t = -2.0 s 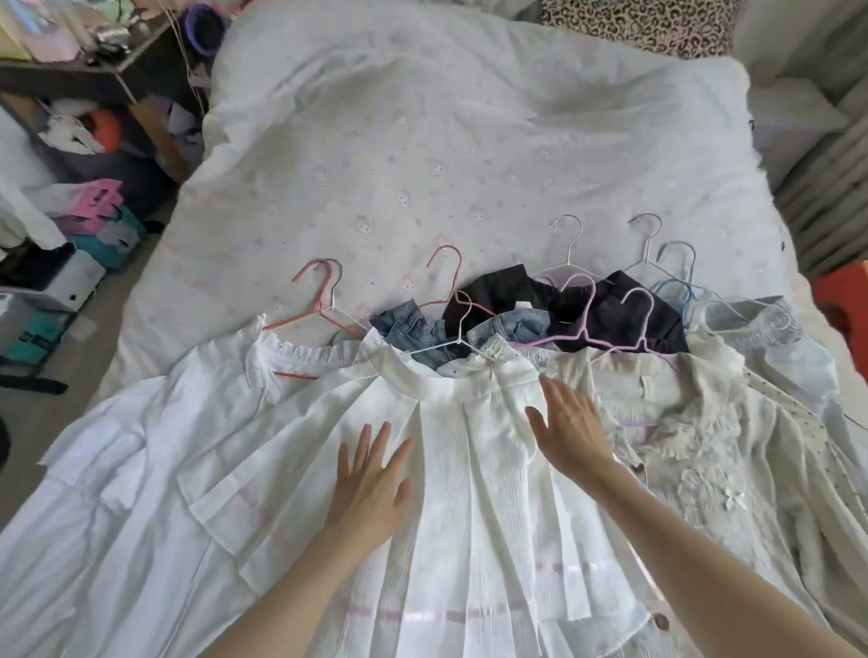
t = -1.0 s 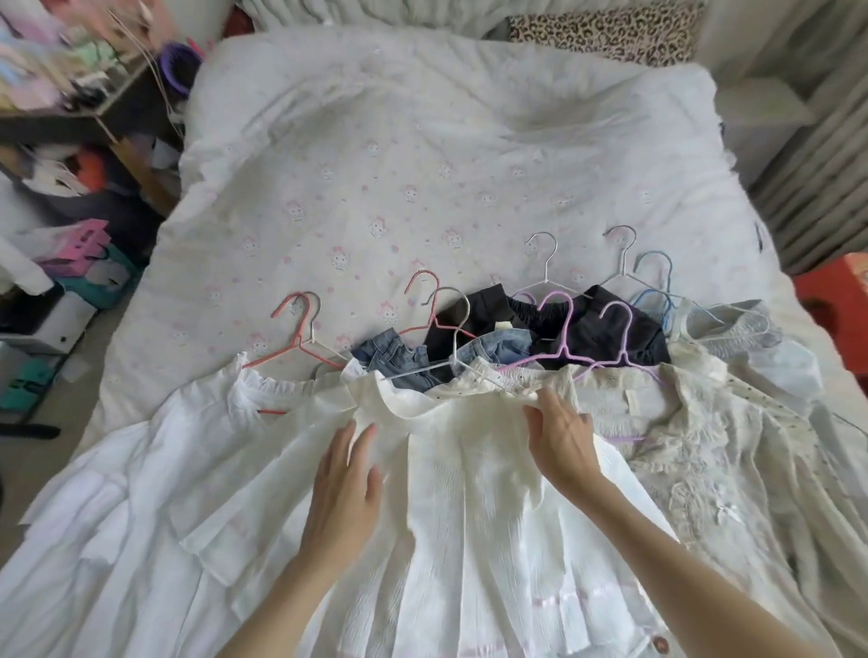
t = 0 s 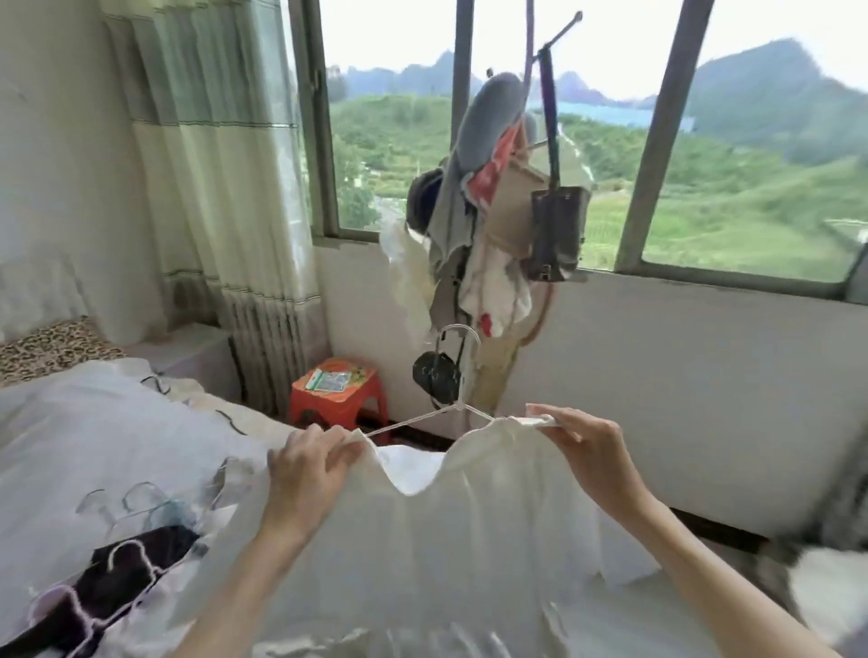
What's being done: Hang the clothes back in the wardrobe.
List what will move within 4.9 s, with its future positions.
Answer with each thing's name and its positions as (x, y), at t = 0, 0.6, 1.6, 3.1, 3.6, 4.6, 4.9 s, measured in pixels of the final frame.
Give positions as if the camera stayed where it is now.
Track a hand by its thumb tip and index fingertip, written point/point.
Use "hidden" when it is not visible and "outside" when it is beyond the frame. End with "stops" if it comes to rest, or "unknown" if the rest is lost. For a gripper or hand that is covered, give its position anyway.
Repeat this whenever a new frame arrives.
white pleated skirt on hanger: (427, 549) outside hidden hidden hidden hidden hidden
left hand: (358, 437)/(349, 454) (856, 413)/(818, 428) outside unknown
right hand: (535, 428)/(527, 409) outside unknown

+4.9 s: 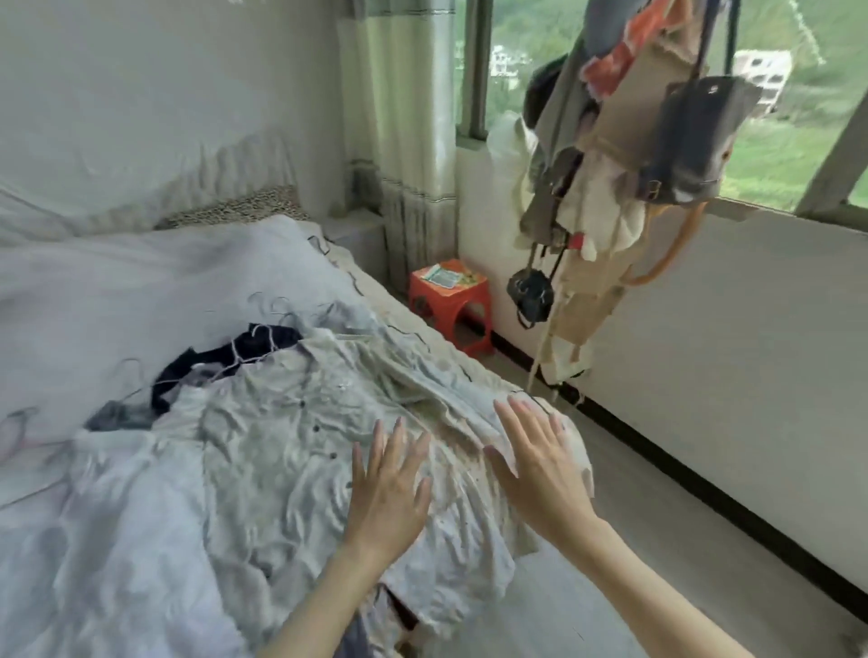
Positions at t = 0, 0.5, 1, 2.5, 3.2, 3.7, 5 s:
cream floral buttoned blouse on hanger: (305, 454) (305, 454) (305, 454) (309, 412) (374, 304) (665, 395) hidden
left hand: (428, 477)/(426, 433) (238, 488)/(238, 448) (238, 409)/(231, 389) (237, 344)/(235, 347) (348, 197)/(346, 193) (678, 217)/(686, 217) unknown
right hand: (488, 450)/(498, 411) (300, 435)/(310, 397) (307, 359)/(312, 341) (329, 315)/(338, 320) (459, 202)/(470, 204) outside unknown

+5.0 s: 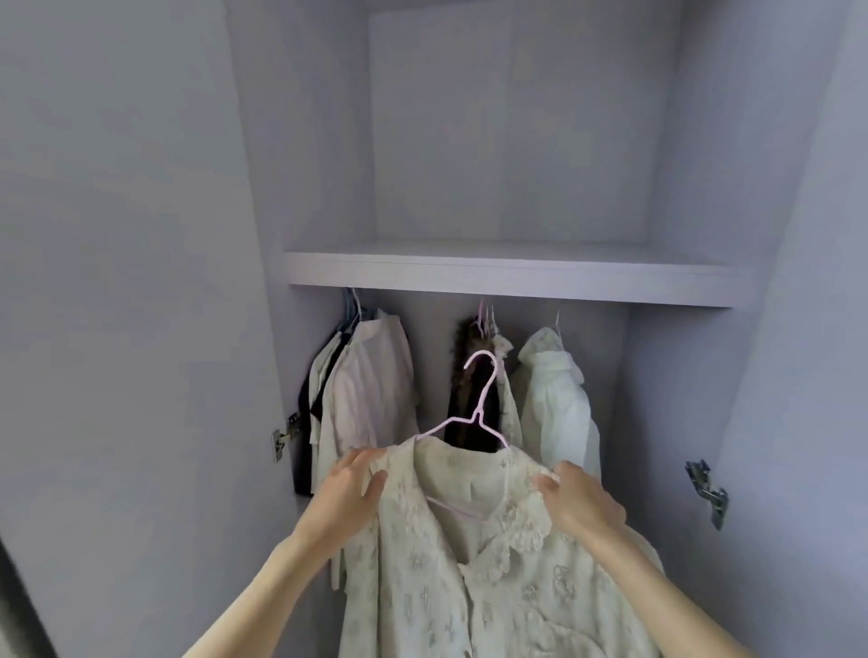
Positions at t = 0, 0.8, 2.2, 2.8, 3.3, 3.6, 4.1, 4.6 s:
cream floral buttoned blouse on hanger: (481, 583) (474, 443) (486, 462) (477, 451) stops
left hand: (381, 465)/(385, 441) (410, 279)/(411, 251) (406, 305)/(411, 271) (307, 478)/(289, 445) outside unknown
right hand: (546, 467)/(554, 486) (467, 348)/(470, 353) (469, 347)/(486, 339) (353, 429)/(349, 395) outside unknown

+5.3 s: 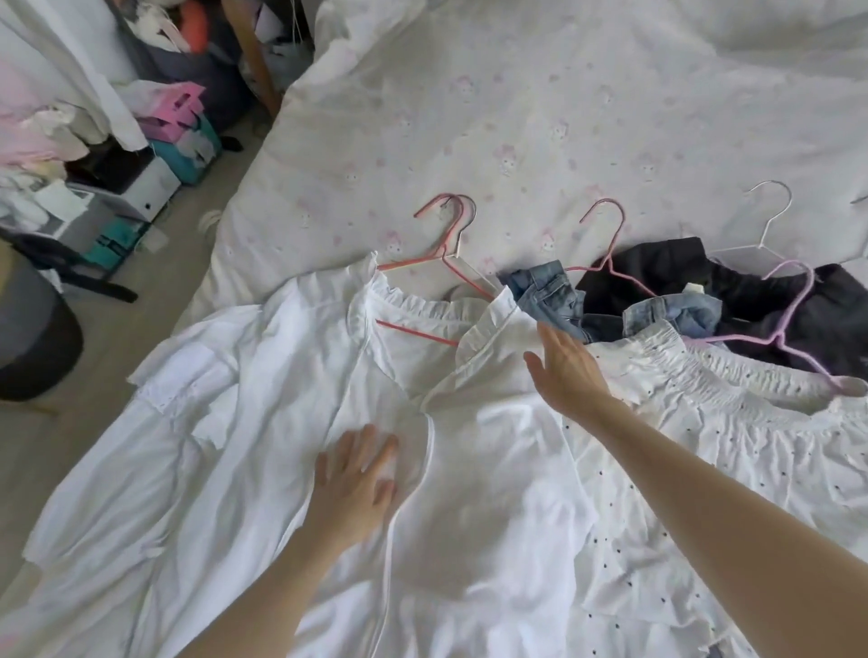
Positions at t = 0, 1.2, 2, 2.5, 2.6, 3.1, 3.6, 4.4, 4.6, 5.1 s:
white ruffle-collar blouse on hanger: (393, 495) outside hidden hidden hidden hidden hidden hidden hidden hidden
left hand: (384, 494)/(385, 469) outside unknown

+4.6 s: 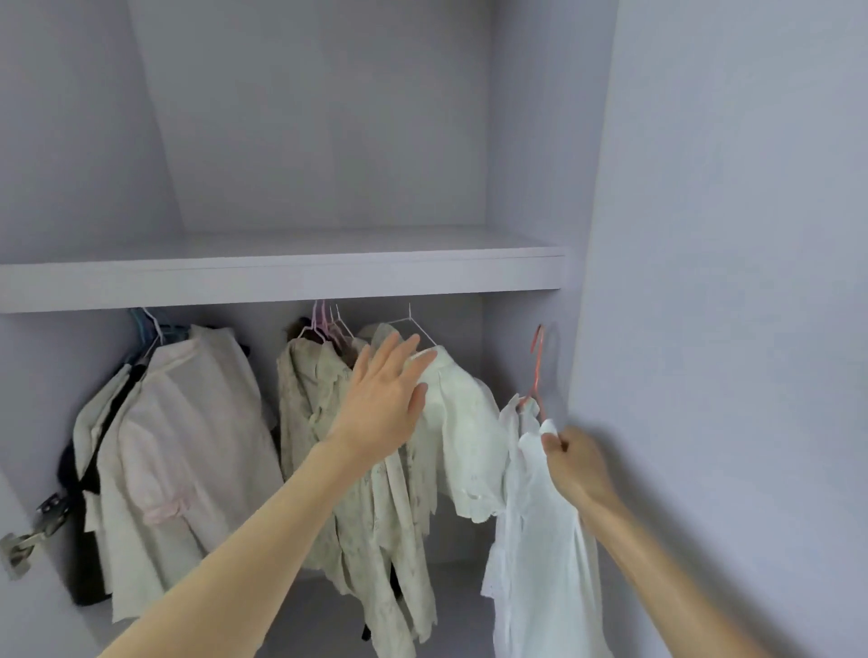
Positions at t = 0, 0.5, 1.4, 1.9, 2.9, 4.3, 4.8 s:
white pleated skirt on hanger: (461, 427) (447, 405) (412, 441) (395, 433) (346, 453) stops
cream floral buttoned blouse on hanger: (332, 475) (332, 475) (332, 475) (332, 475) (286, 481) (269, 490) (269, 490)
white ruffle-collar blouse on hanger: (542, 556) (523, 577) (497, 506) (458, 462) (403, 480) (403, 506) (403, 506)
left hand: (420, 376)/(429, 345) (449, 396)/(454, 366) (413, 391)/(403, 362) (378, 394)/(379, 386) (272, 394)/(274, 390) outside unknown
right hand: (552, 425)/(565, 454) (522, 437)/(532, 451) (459, 355)/(461, 369) (424, 330)/(425, 343) (349, 362)/(360, 349) (30, 645)/(19, 576) unknown

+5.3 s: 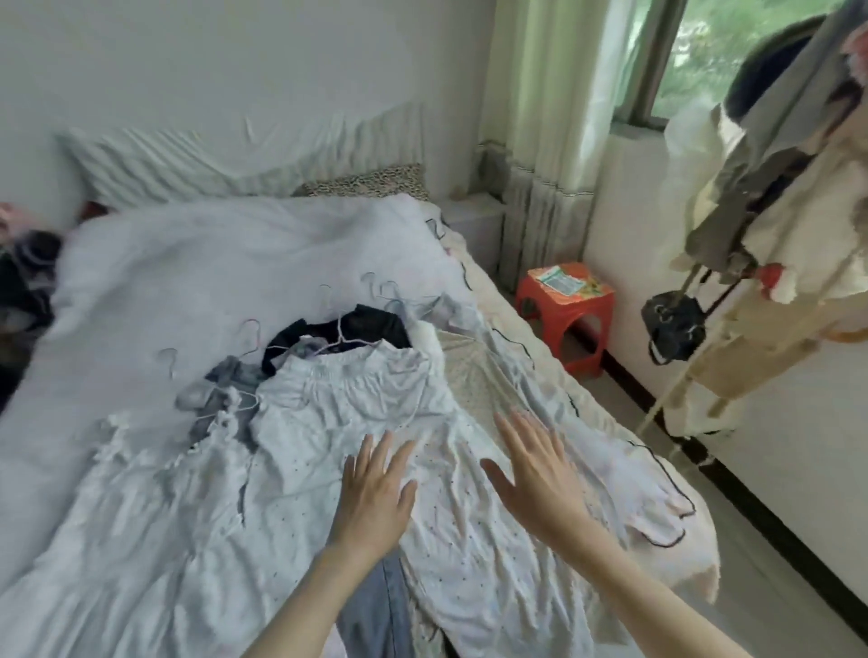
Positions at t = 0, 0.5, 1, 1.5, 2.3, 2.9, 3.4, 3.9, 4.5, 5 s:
white polka-dot pants on hanger: (380, 468) (380, 468) (380, 468) (369, 465) (399, 379) (635, 501) outside hidden hidden hidden
left hand: (415, 469)/(408, 428) (310, 463)/(300, 443) (293, 408)/(292, 392) (289, 393)/(282, 377) (339, 277)/(329, 290) (619, 289)/(613, 299) outside unknown
right hand: (479, 451)/(494, 401) (372, 402)/(374, 368) (377, 359)/(386, 343) (382, 352)/(389, 348) (452, 274)/(460, 278) outside unknown

